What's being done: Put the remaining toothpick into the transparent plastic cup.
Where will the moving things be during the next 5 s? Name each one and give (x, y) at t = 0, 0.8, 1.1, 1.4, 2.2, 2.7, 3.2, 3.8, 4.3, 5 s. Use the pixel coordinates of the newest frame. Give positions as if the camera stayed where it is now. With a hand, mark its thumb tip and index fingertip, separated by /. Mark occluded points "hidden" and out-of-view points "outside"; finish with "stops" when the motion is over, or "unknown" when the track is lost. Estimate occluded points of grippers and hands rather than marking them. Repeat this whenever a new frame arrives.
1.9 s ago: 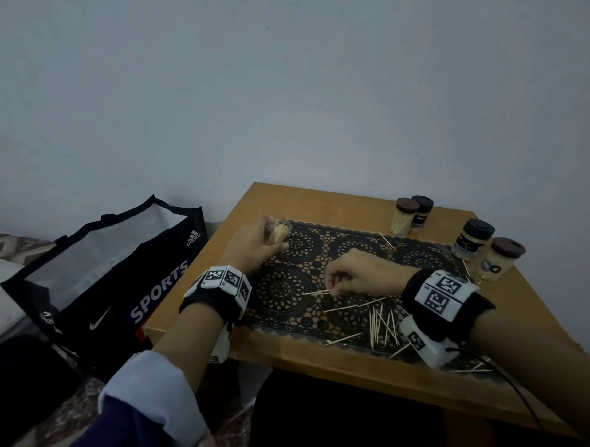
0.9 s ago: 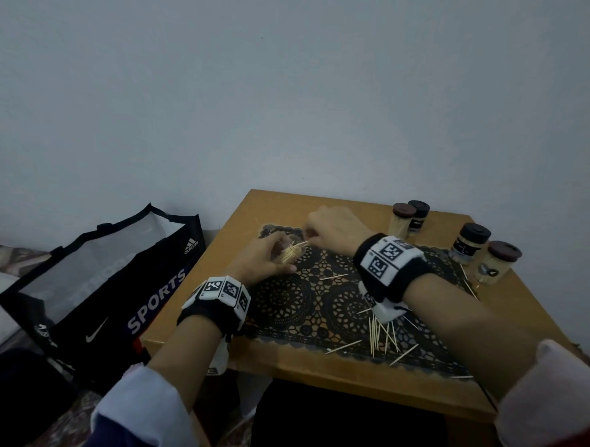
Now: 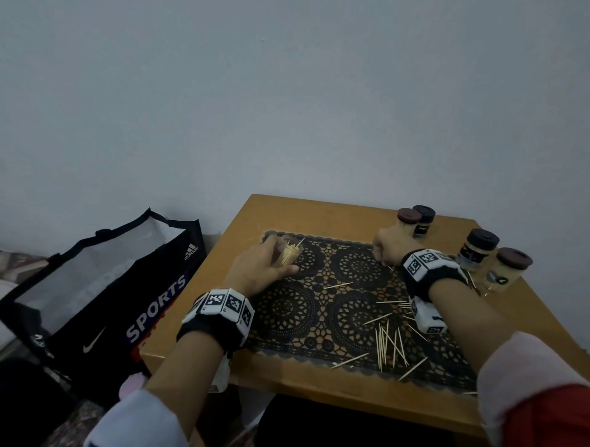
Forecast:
transparent plastic cup of toothpicks: (287, 253) (286, 255) (287, 256) (291, 260) (297, 256) (348, 257) (347, 269) (349, 269) (351, 273) (354, 267)
bunch of toothpicks: (387, 346) (387, 346) (387, 346) (387, 346) (387, 346) (398, 353) (401, 357) (401, 336) (387, 265) hidden
left hand: (298, 266)/(283, 251) (298, 268)/(283, 251) (298, 272)/(285, 254) (302, 276)/(288, 257) (308, 273)/(296, 251) (359, 276)/(342, 255) (355, 287)/(345, 263) (357, 289)/(346, 267) (359, 291)/(350, 268) (368, 283)/(353, 260)
right hand: (387, 254)/(382, 259) (345, 283)/(343, 286) (330, 256)/(330, 258) (299, 243)/(298, 246) (407, 354)/(355, 323) (401, 353)/(387, 343) (403, 349)/(401, 349) (407, 333)/(407, 333) (391, 264)/(393, 265) (373, 238)/(367, 232)

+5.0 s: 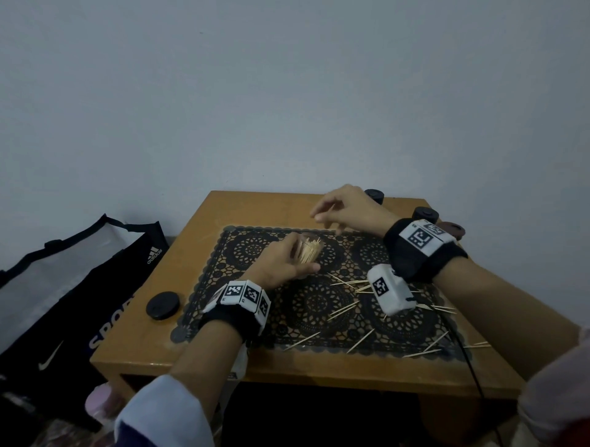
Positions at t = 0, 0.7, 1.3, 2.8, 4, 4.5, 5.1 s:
transparent plastic cup of toothpicks: (307, 253) (305, 255) (304, 257) (300, 260) (304, 264) stops
left hand: (319, 267)/(306, 246) (317, 268)/(304, 248) (317, 270)/(304, 250) (313, 276)/(302, 232) (317, 278)/(309, 250) stops
right hand: (319, 223)/(314, 218) (375, 286)/(375, 293) (371, 287)/(370, 291) (341, 287)/(334, 280) (369, 244)/(378, 249) (400, 264)/(410, 266) (410, 285)/(415, 272)

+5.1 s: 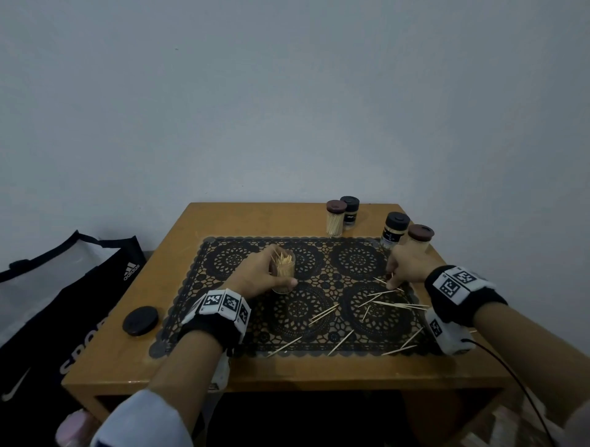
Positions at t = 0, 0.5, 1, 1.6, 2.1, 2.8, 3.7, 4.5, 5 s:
left hand: (297, 284)/(287, 256) (295, 283)/(287, 256) (294, 283)/(286, 256) (301, 268)/(287, 246) (281, 249)/(293, 243) (297, 283)/(288, 241) (300, 280)/(289, 229) (282, 245)/(283, 248) (280, 241)/(280, 233)
right hand: (386, 286)/(391, 274) (395, 276)/(380, 277) (390, 305)/(380, 294) (396, 296)/(393, 298) (395, 294)/(392, 297) (338, 235)/(335, 237) (313, 275)/(305, 265) (327, 312)/(324, 312) (308, 262)/(299, 253)

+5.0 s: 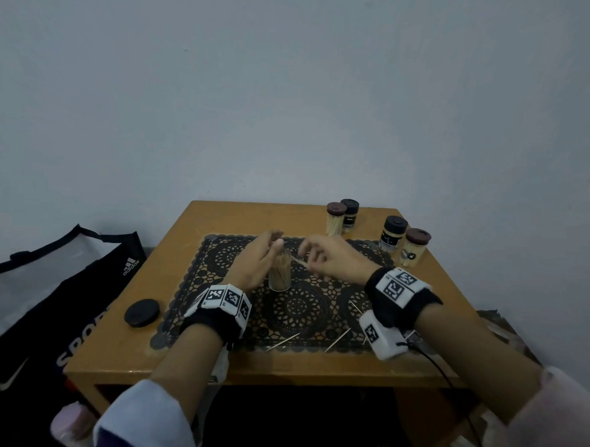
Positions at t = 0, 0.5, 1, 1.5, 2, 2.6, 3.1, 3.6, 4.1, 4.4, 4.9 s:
small bunch of toothpicks: hidden hidden (409, 309) (409, 309) (409, 309) (409, 309) (409, 309) (404, 304) (400, 312) (400, 313) (388, 292)
left hand: (281, 240)/(281, 232) (276, 235)/(280, 228) (290, 245)/(292, 247) (288, 251)/(290, 249) (285, 253)/(290, 252) (287, 254)/(292, 254) (287, 252)/(292, 254) (286, 252)/(289, 251) (286, 253)/(290, 251) (285, 251)/(290, 250) (298, 254)/(288, 244)
right hand: (308, 261)/(300, 252) (281, 253)/(280, 250) (384, 291)/(372, 283) (450, 340)/(438, 320) (459, 334)/(456, 341) (454, 337)/(451, 338) (445, 340)/(444, 338) (413, 306)/(406, 307) (411, 312)/(414, 314) (411, 314)/(410, 314) (404, 295)/(403, 301)

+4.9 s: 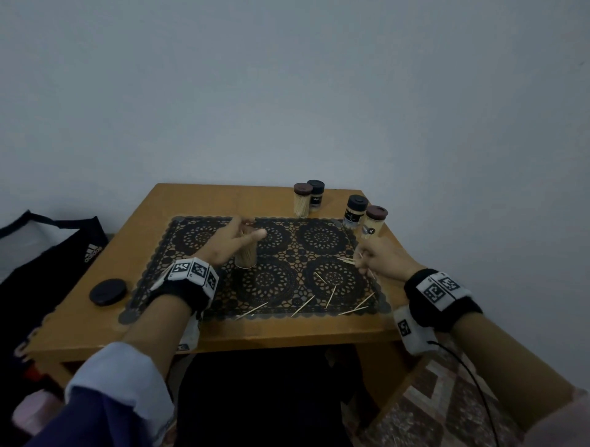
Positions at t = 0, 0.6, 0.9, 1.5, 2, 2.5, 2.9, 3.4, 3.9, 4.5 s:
small bunch of toothpicks: (348, 262) (264, 242) (258, 238) hidden hidden hidden hidden hidden hidden hidden
left hand: (264, 229)/(255, 221) (266, 265)/(264, 239) (270, 262)/(267, 238) (270, 260)/(266, 230) (273, 253)/(269, 230) (257, 229)/(267, 230) (252, 227)/(262, 217) (257, 226)/(261, 230) (256, 231)/(261, 233) (257, 230)/(261, 235)
right hand: (362, 264)/(361, 269) (271, 240)/(269, 235) (260, 244)/(261, 236) (256, 232)/(253, 229) (280, 232)/(272, 230) (277, 271)/(280, 273) (273, 211)/(269, 199) (283, 234)/(273, 224) (323, 271)/(324, 276) (328, 276)/(329, 279)

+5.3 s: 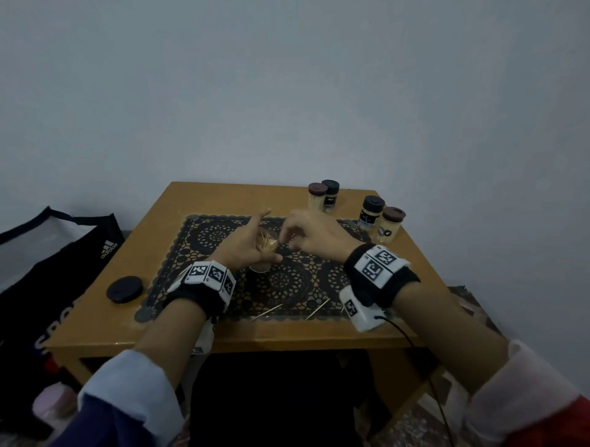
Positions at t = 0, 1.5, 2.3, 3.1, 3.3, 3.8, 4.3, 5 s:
wooden toothpick: (318, 309) (343, 304) (280, 236) hidden hidden hidden hidden hidden
wooden toothpick: (369, 315) (369, 315) (369, 315) (369, 315) (367, 315) (366, 312) (365, 313) (352, 312)
left hand: (283, 259)/(272, 211) (279, 255)/(267, 217) (284, 266)/(278, 218) (289, 261)/(285, 228) (289, 261)/(285, 233) (282, 258)/(278, 229) (281, 261)/(271, 223) (286, 266)/(271, 220)
right hand: (284, 244)/(279, 243) (347, 298)/(342, 297) (286, 225)/(286, 228) (363, 303)/(347, 289) (379, 316)/(364, 302) (386, 311)/(381, 311) (381, 312)/(376, 309) (360, 311)/(358, 310)

